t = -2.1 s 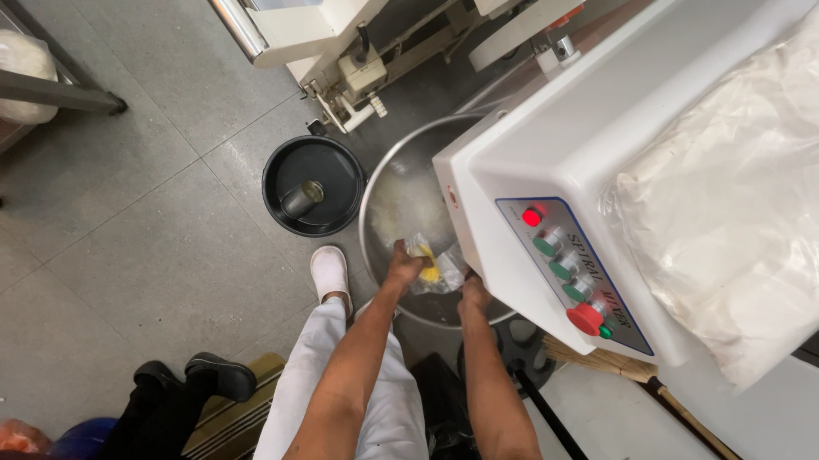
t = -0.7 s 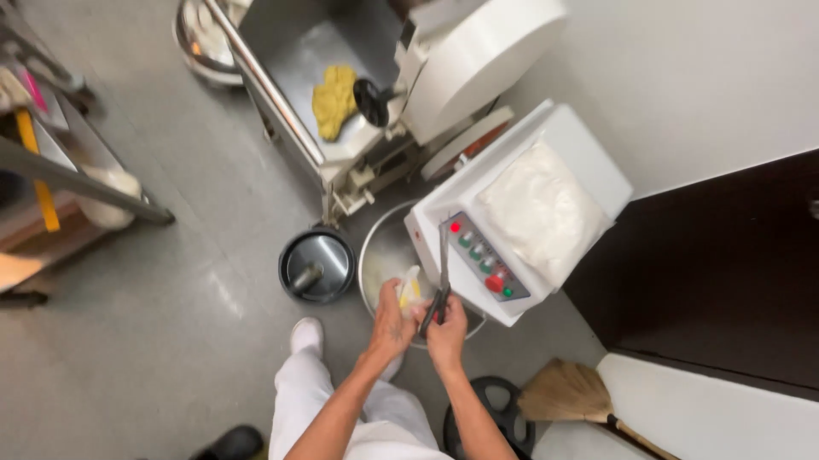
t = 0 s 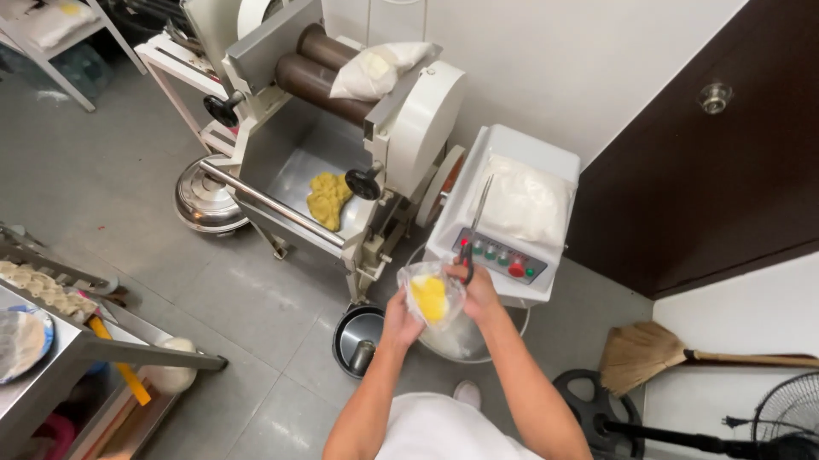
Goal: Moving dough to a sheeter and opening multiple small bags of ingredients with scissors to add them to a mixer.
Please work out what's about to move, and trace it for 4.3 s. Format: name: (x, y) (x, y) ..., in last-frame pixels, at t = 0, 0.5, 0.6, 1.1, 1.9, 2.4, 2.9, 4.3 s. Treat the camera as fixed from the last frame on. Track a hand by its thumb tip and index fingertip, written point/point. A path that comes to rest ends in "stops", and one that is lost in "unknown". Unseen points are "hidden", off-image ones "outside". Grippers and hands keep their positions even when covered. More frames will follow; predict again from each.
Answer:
scissors with black and red handles: (473, 234) (521, 213) (523, 215) (522, 187) (390, 179) (310, 218) (312, 225) (309, 240)
clear plastic bag of yellow and white fat: (429, 294) (478, 271) (485, 273) (473, 249) (331, 182) (273, 129) (280, 126) (291, 140)
left hand: (413, 278)/(430, 275) (464, 267)/(471, 264) (467, 264)/(479, 258) (446, 240)/(455, 229) (334, 182)/(328, 178) (274, 136)/(279, 136) (282, 131)/(289, 132) (288, 149)/(293, 143)
right hand: (443, 270)/(454, 262) (490, 246)/(500, 238) (494, 247)/(502, 240) (493, 219)/(503, 211) (363, 188)/(379, 185) (303, 238)/(303, 238) (301, 236)/(304, 239) (300, 262)/(294, 265)

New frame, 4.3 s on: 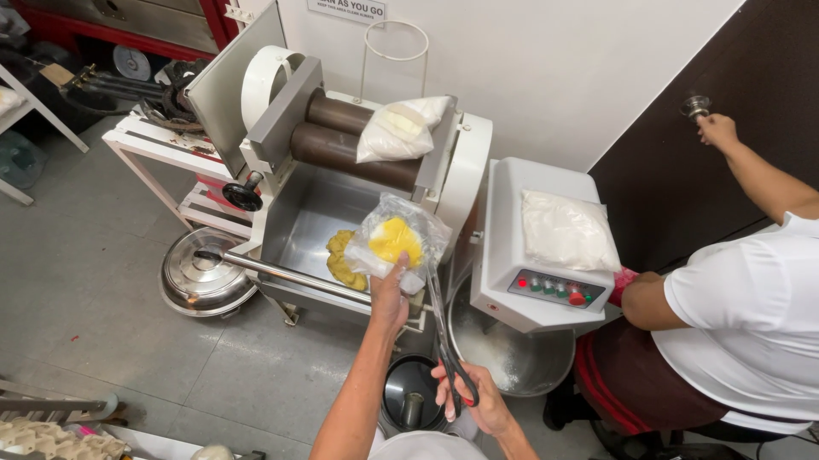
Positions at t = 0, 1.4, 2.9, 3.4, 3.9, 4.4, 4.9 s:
clear plastic bag of yellow and white fat: (397, 241) (407, 265) (402, 282) (394, 279) (406, 282) (401, 296) (397, 318)
left hand: (404, 255)/(391, 241) (410, 278)/(400, 257) (404, 296)/(402, 274) (393, 290)/(397, 271) (406, 292)/(414, 280) (392, 308)/(380, 291) (388, 325)/(391, 324)
right hand: (453, 375)/(432, 374) (456, 385)/(437, 386) (452, 383)/(438, 385) (447, 381)/(434, 386) (455, 373)/(438, 377) (454, 383)/(440, 386) (454, 388)/(443, 391)

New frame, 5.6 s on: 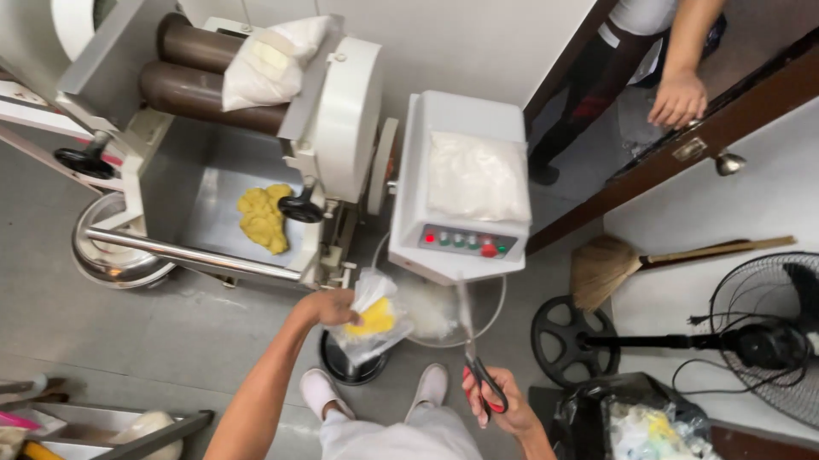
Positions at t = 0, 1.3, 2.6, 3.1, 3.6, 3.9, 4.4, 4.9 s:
scissors with black and red handles: (471, 348) (497, 305) hidden hidden hidden (541, 124) (592, 167) (558, 178)
clear plastic bag of yellow and white fat: (372, 317) (473, 322) hidden hidden hidden hidden hidden hidden
large clear bag of white ingredients: (269, 64) (269, 64) (269, 64) (278, 59) (292, 44) (464, 64) (495, 161) (479, 173)
small sachets of yellow and beige powder: hidden hidden hidden hidden hidden hidden (504, 136) (478, 159)
left hand: (361, 322)/(350, 315) (447, 324)/(455, 330) (262, 251)/(263, 248) (313, 95)/(299, 77) outside outside (460, 111)/(466, 104) (452, 207)/(459, 217)
right hand: (474, 381)/(464, 385) (488, 291)/(496, 290) unknown

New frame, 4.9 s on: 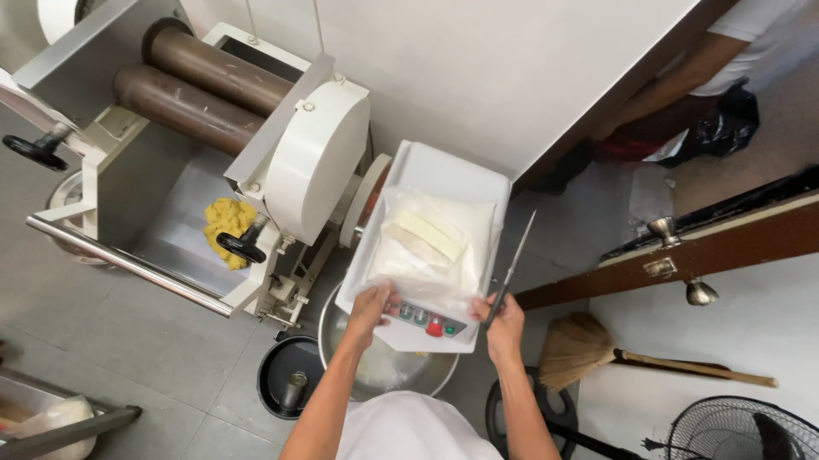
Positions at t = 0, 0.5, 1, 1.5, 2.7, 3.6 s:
scissors with black and red handles: (508, 277) (631, 191) (519, 297) (552, 333) (565, 337) (580, 354)
large clear bag of white ingredients: (429, 249) (480, 179) (442, 253) (444, 250) (449, 251) (458, 258)
small sachets of yellow and beige powder: (429, 236) (434, 234) (439, 231) (437, 232) (433, 221) (444, 228)
left hand: (386, 283)/(395, 293) (433, 164)/(437, 169) (395, 276)/(398, 279) (429, 280)/(436, 286) (425, 293)/(431, 298) (497, 315)/(498, 324)
right hand: (473, 302)/(486, 302) (546, 214)/(573, 216) (477, 318)/(490, 316) (542, 366)/(534, 352) (583, 365)/(569, 356) (602, 370)/(593, 379)

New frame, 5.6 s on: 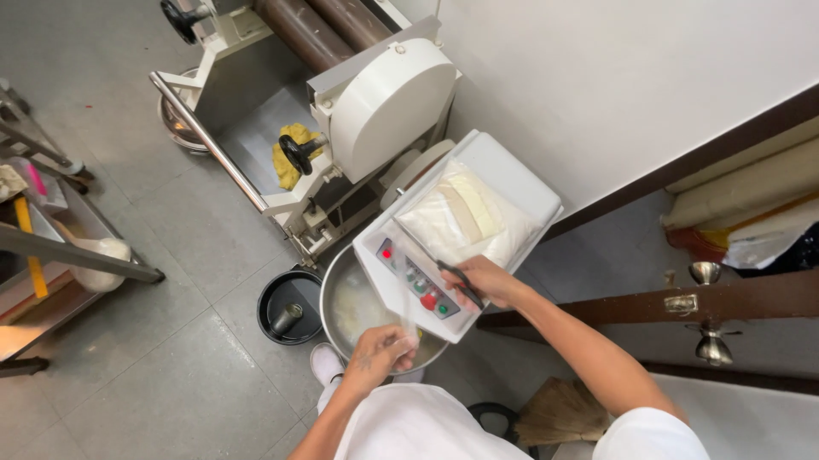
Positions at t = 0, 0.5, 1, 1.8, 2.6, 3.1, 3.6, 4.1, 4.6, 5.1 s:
scissors with black and red handles: (448, 272) (349, 322) (425, 324) (513, 369) (446, 390) (462, 375) (449, 370) (415, 336) stops
small bag of white powder: hidden hidden hidden hidden (391, 294) (371, 284) (350, 229) (344, 259) (358, 272) (357, 285)
right hand: (439, 271)/(449, 291) (357, 344)/(366, 348) (427, 344)/(421, 341) (485, 390)/(480, 382) (449, 442)/(471, 425) (476, 428)/(488, 407) (425, 424)/(463, 395) (409, 409)/(428, 370) (422, 406)/(425, 371) (417, 403)/(424, 371)

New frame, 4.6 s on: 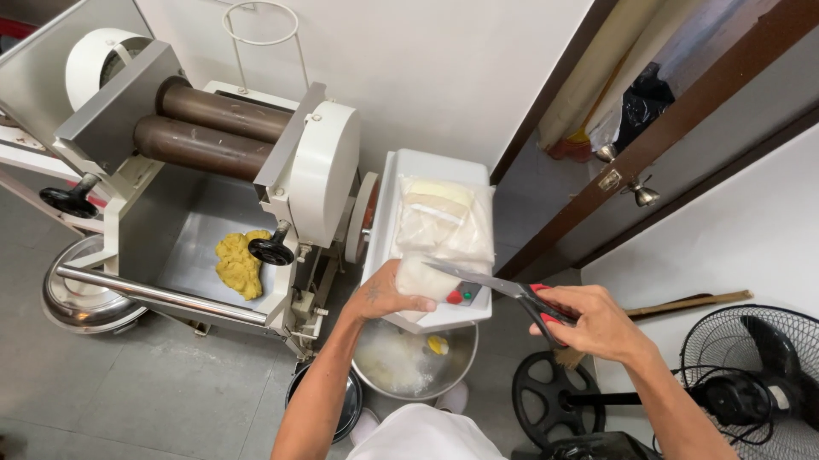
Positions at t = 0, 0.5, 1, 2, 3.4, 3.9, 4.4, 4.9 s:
scissors with black and red handles: (505, 286) (502, 292) (495, 311) (561, 360) (452, 368) (507, 348) (553, 332) (545, 252)
small bag of white powder: (425, 279) (435, 285) (428, 302) (397, 368) (441, 356) hidden hidden hidden
small sachets of yellow and beige powder: (438, 198) (438, 198) (438, 198) (438, 198) (438, 198) (438, 198) (433, 194) (453, 249)
left hand: (431, 311)/(434, 284) (448, 315)/(444, 283) (447, 330)/(438, 300) (404, 356)/(403, 359) (446, 375)/(453, 372) (430, 217)/(442, 201) (430, 219)/(453, 197) (460, 218)/(459, 223)
right hand: (546, 326)/(530, 303) (539, 329)/(526, 306) (530, 346)/(516, 329) (570, 395)/(571, 374) (457, 382)/(456, 366) unknown

